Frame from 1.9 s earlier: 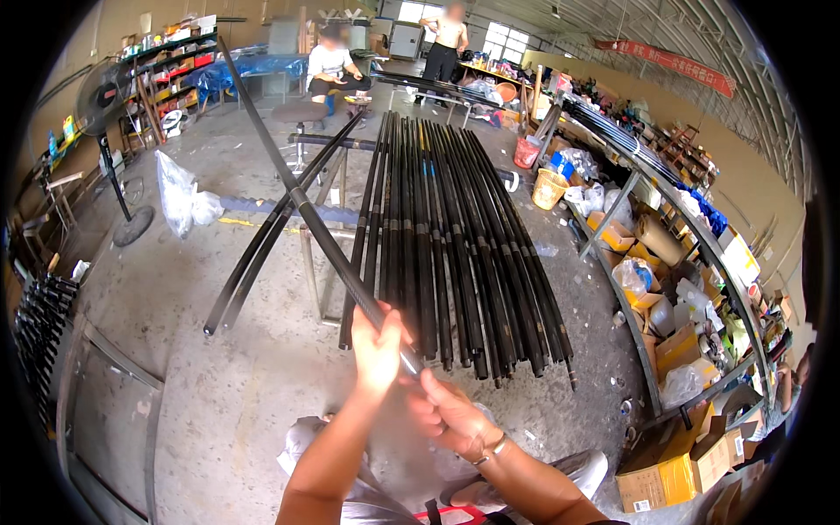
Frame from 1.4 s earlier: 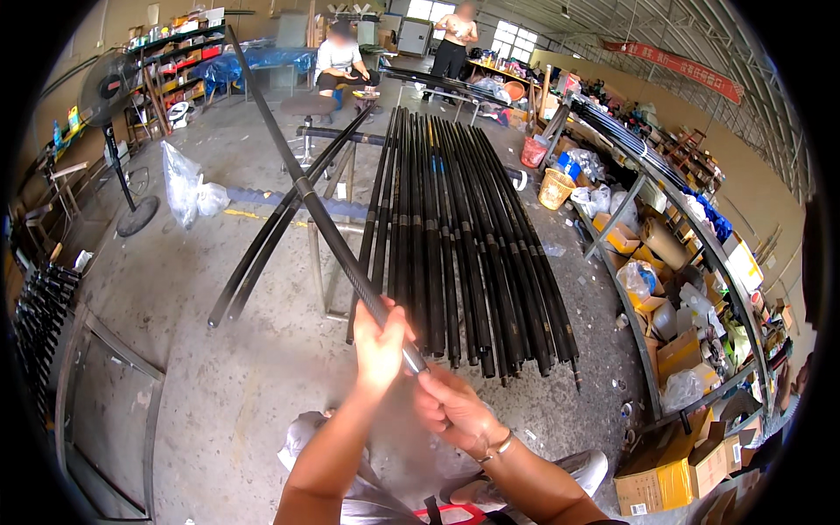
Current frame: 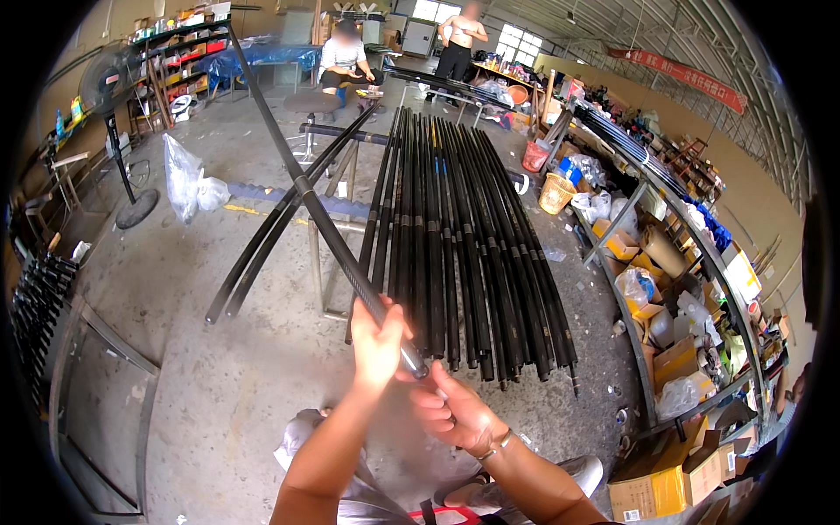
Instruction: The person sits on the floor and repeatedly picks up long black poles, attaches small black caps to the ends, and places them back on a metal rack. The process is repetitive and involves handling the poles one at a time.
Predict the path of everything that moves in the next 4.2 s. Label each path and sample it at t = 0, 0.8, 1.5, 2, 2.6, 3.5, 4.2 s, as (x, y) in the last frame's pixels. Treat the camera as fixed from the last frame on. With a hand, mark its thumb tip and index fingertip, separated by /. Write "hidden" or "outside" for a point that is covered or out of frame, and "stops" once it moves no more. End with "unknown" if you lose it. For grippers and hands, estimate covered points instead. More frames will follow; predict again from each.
long black pole: (302, 185) (300, 186) (298, 188) (293, 189) (292, 191) (376, 194) (408, 203)
handful of small black and white caps: hidden (436, 394) (432, 401) (431, 398) (423, 394) hidden (440, 443)
right hand: (435, 366)/(408, 379) (434, 363)/(409, 381) (424, 365)/(410, 379) (429, 359)/(406, 376) (424, 363)/(406, 371) (422, 382)/(414, 379) (439, 415)/(434, 420)

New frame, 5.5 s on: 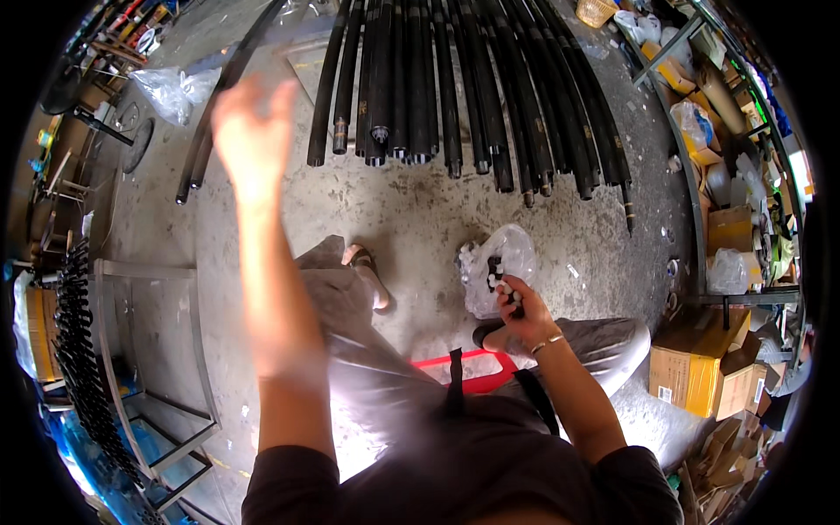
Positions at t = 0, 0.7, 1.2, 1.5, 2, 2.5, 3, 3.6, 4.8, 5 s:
long black pole: (218, 87) (249, 45) (281, 30) (286, 35) (272, 30) (233, 18) (197, 54) (207, 60) (225, 57) (221, 54)
long black pole: (231, 84) (259, 42) (295, 27) (297, 33) stops
handful of small black and white caps: (512, 299) (501, 282) (495, 273) (496, 274) (496, 269) hidden hidden hidden hidden hidden
left hand: (294, 86)/(261, 80) (192, 174)/(195, 170) (276, 134)/(270, 135) (276, 114)/(282, 125) (271, 108)/(277, 118) (311, 112)/(313, 97) (287, 99)/(302, 99) (326, 100)/(329, 106) (335, 91)/(337, 102) (338, 90)/(340, 101)
right hand: (511, 279)/(508, 282) (510, 269)/(507, 274) (502, 272)/(499, 276) (501, 279)/(499, 282) (480, 280)/(476, 283) (407, 213)/(368, 247) (407, 212)/(392, 249) (444, 204)/(426, 237) (467, 190)/(437, 229) (467, 191)/(437, 232)

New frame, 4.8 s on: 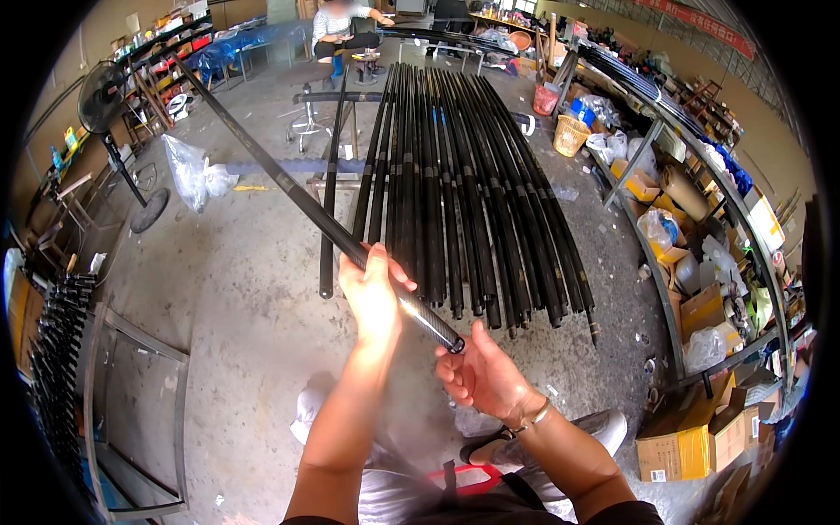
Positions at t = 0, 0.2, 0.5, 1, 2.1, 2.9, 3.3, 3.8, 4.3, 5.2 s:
long black pole: (285, 182) (286, 181) (291, 183) (288, 187) (306, 196) (287, 173) (372, 146) (453, 154) (466, 175) (457, 174)
long black pole: (332, 169) (332, 169) (332, 169) (332, 169) (332, 169) (332, 169) (332, 169) (332, 169) (332, 169) (312, 150)
handful of small black and white caps: hidden hidden hidden hidden hidden (470, 362) (478, 389) (507, 399) (516, 407) hidden
left hand: (378, 243)/(377, 252) (380, 242)/(379, 251) (380, 243)/(379, 250) (378, 243)/(378, 251) (382, 235)/(382, 245) (386, 235)/(383, 244) (434, 240)/(423, 237) (465, 212)/(442, 202) (464, 211)/(433, 194) (374, 239)/(378, 250)
right hand: (471, 327)/(447, 355) (470, 327)/(447, 357) (466, 331)/(453, 355) (475, 322)/(448, 351) (470, 321)/(463, 330) (466, 331)/(449, 342) (477, 356)/(452, 365) (514, 396)/(500, 398) (520, 394)/(508, 397) (430, 326)/(396, 356)

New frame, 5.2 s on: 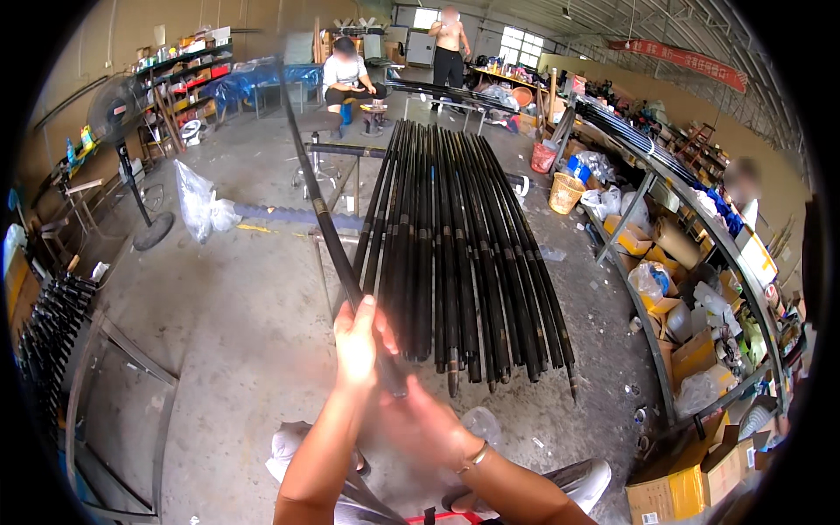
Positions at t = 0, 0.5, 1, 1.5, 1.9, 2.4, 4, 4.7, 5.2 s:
long black pole: (319, 206) (280, 233) (285, 233) (286, 235) (288, 234) (290, 235) (286, 237) (298, 221) (390, 219)
handful of small black and white caps: hidden hidden hidden hidden hidden hidden hidden (418, 417) (445, 448)
left hand: (369, 295)/(372, 305) (353, 311)/(359, 321) (358, 314)/(362, 327) (358, 311)/(363, 323) (361, 311)/(365, 322) (363, 311)/(368, 322) (363, 308)/(367, 320) (373, 308)/(373, 315) (413, 310)/(409, 319)
right hand: (416, 378)/(383, 403) (412, 382)/(391, 409) (420, 384)/(401, 408) (425, 385)/(404, 410) (431, 379)/(402, 404) (423, 383)/(409, 404) (424, 385)/(410, 400) (420, 404)/(403, 400) (441, 432)/(434, 434)

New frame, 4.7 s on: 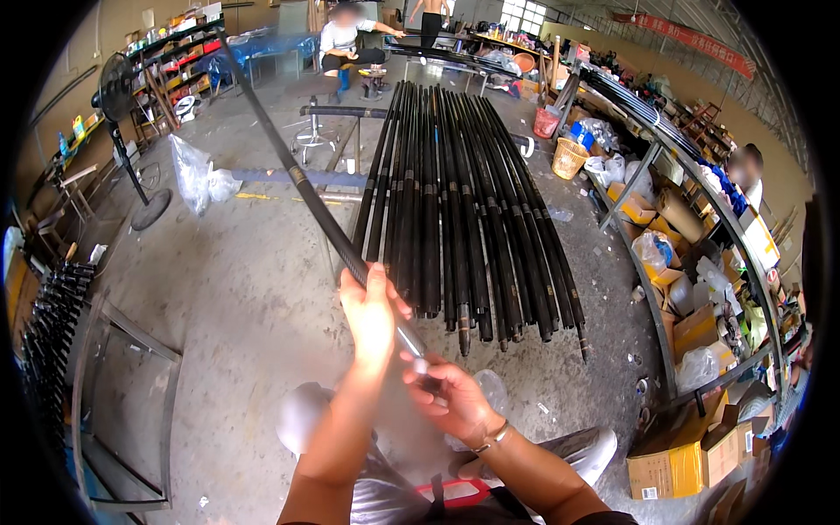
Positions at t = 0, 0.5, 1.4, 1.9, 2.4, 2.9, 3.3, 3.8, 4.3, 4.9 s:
long black pole: (297, 175) (395, 170) (461, 197) (456, 194) hidden hidden hidden hidden hidden hidden
handful of small black and white caps: (427, 378) (455, 411) (504, 437) (481, 432) hidden hidden hidden hidden hidden hidden
left hand: (378, 263)/(378, 271) (419, 264)/(415, 275) (461, 242)/(438, 226) (410, 259)/(405, 242) (406, 318)/(415, 299) (494, 378)/(507, 351) (473, 399)/(499, 376) (340, 362)/(359, 339) (310, 270)/(313, 270) (352, 270)/(348, 269)
right hand: (429, 364)/(410, 360) (450, 394)/(442, 397) (507, 423)/(499, 427) (487, 421)/(479, 424) (536, 392)/(523, 393) (595, 309)/(570, 299) (586, 325)/(565, 323) (436, 467)/(435, 468) (428, 485)/(430, 486) (441, 476)/(442, 475)

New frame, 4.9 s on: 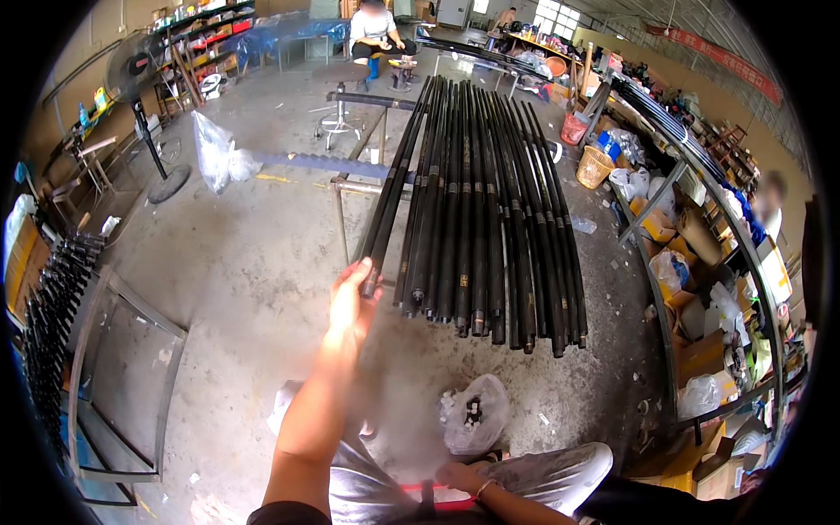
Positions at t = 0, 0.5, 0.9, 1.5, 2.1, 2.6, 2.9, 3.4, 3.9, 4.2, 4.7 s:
pair of long black poles: (395, 176) (401, 171) (399, 173) (392, 142) (407, 214) (426, 222) (435, 227) (442, 227) (400, 244) (369, 259) (319, 242)
left hand: (369, 264)/(364, 262) (378, 257)/(383, 256) (379, 261)/(381, 255) (348, 292)/(353, 273) (341, 421)/(346, 396) (312, 427)/(341, 399) (334, 425)/(348, 401) (268, 450)/(322, 421) (269, 432)/(296, 420) (289, 417)/(309, 421) (288, 406)/(311, 400)
right hand: (435, 478)/(435, 476) (431, 455)/(430, 457) (427, 454)/(427, 446) (451, 348)/(440, 313) (375, 267)/(377, 267) (394, 263)/(393, 268) (407, 266)/(404, 272) (406, 269)/(405, 274) (360, 307)/(369, 302) (330, 342)/(342, 325) (294, 368)/(299, 353)

